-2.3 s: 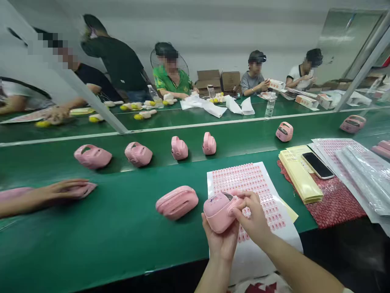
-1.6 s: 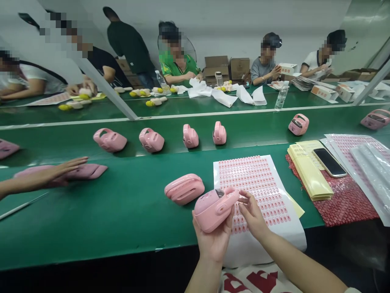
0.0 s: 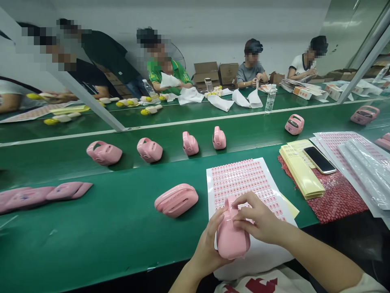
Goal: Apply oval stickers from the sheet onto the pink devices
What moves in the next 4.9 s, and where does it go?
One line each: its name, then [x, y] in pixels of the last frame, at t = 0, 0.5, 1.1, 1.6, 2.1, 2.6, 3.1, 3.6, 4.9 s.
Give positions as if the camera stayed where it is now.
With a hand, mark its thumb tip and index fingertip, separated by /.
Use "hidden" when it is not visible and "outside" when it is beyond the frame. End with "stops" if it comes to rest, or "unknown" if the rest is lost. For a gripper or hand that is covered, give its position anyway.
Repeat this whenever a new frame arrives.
pink handled device: [232, 231] [232, 234] [234, 230] [238, 220] [256, 143] [257, 128] [269, 129] stops
pink handled device: [219, 138] [219, 138] [219, 138] [219, 138] [219, 138] [219, 138] [239, 131] [295, 146] hidden
left hand: [238, 253]/[222, 217] [239, 256]/[221, 218] [241, 253]/[224, 222] [245, 249]/[227, 208] [225, 205]/[225, 192] [227, 207]/[228, 192] [232, 211]/[237, 199] [241, 245]/[258, 226] unknown
right hand: [236, 223]/[236, 228] [234, 233]/[228, 222] [238, 210]/[239, 200] [242, 194]/[240, 203] [263, 138]/[267, 141] [251, 127]/[255, 125] [241, 138]/[244, 143] [279, 153]/[286, 160] [266, 182]/[266, 176]

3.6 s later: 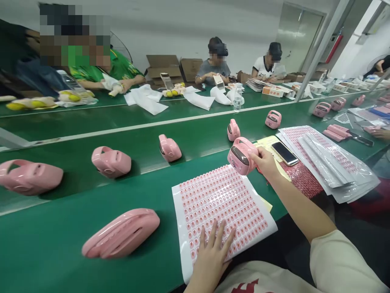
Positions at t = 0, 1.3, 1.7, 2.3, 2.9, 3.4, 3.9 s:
pink handled device: [243, 156] hidden hidden [197, 219] [204, 204] [203, 204] [196, 211]
right hand: [248, 153]/[255, 159] [239, 184]/[239, 178] [263, 149]/[265, 148] [256, 146]/[256, 152] [210, 201]/[215, 204] [216, 212]/[212, 220] [264, 149]/[262, 152]

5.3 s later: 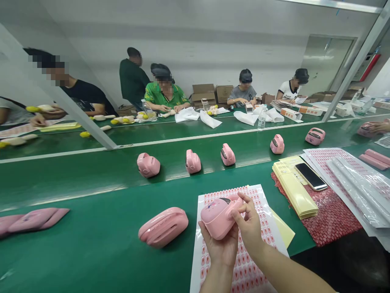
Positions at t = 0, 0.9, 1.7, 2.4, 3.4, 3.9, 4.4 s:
pink handled device: [221, 216] [212, 226] [235, 235] [236, 236] [237, 235] [240, 214] [234, 153]
left hand: [201, 219]/[216, 203] [188, 233]/[203, 211] [237, 251]/[220, 218] [239, 253]/[221, 218] [240, 249]/[224, 219] [225, 236]/[215, 204] [222, 223]/[225, 213]
right hand: [231, 209]/[232, 218] [246, 186]/[246, 187] [232, 224]/[237, 224] [235, 223]/[238, 225] [234, 231]/[231, 202] [245, 195]/[252, 199] [233, 151]/[236, 154]

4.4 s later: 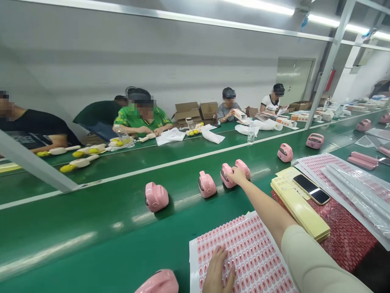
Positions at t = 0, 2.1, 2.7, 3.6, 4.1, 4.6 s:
pink handled device: [229, 175] [264, 181] stops
pink handled device: [243, 169] [236, 292] [230, 282] [234, 261] [216, 281] [214, 278]
left hand: [226, 267]/[228, 251] [198, 291]/[214, 258] [208, 271]/[213, 249] [221, 248]/[216, 234] [188, 270]/[198, 250] unknown
right hand: [227, 172]/[230, 175] [281, 181]/[282, 178] [279, 180]/[279, 181] [239, 252]/[243, 254] [284, 176]/[283, 179] [274, 182]/[274, 178]

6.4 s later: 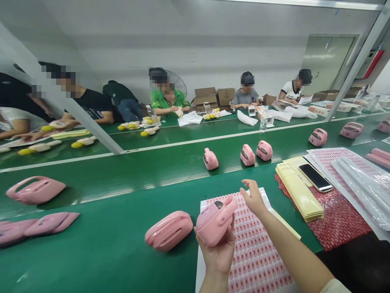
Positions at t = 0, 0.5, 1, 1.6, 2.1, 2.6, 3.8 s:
pink handled device: [216, 221] [214, 223] [230, 231] [229, 231] [229, 233] [224, 226] [199, 161]
pink handled device: [247, 155] [247, 155] [247, 155] [247, 155] [247, 155] [247, 155] [260, 151]
left hand: [195, 229]/[215, 211] [204, 239]/[199, 213] [237, 250]/[219, 218] [232, 252]/[221, 218] [229, 246]/[221, 220] [214, 248]/[221, 203] [233, 227]/[237, 221]
right hand: [241, 192]/[239, 185] [243, 189]/[242, 192] [226, 221]/[228, 220] [229, 222]/[229, 224] [227, 234]/[224, 202] [237, 208]/[242, 205] [260, 145]/[264, 144]

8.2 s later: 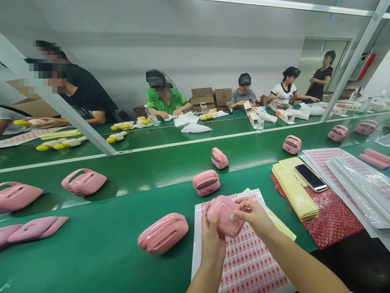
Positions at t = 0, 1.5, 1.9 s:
pink handled device: [225, 216] [188, 247] [194, 236]
left hand: [215, 207]/[215, 203] [166, 252]/[178, 230] [172, 257]/[188, 222]
right hand: [231, 214]/[234, 214] [268, 172]/[267, 168] [236, 197]/[234, 196]

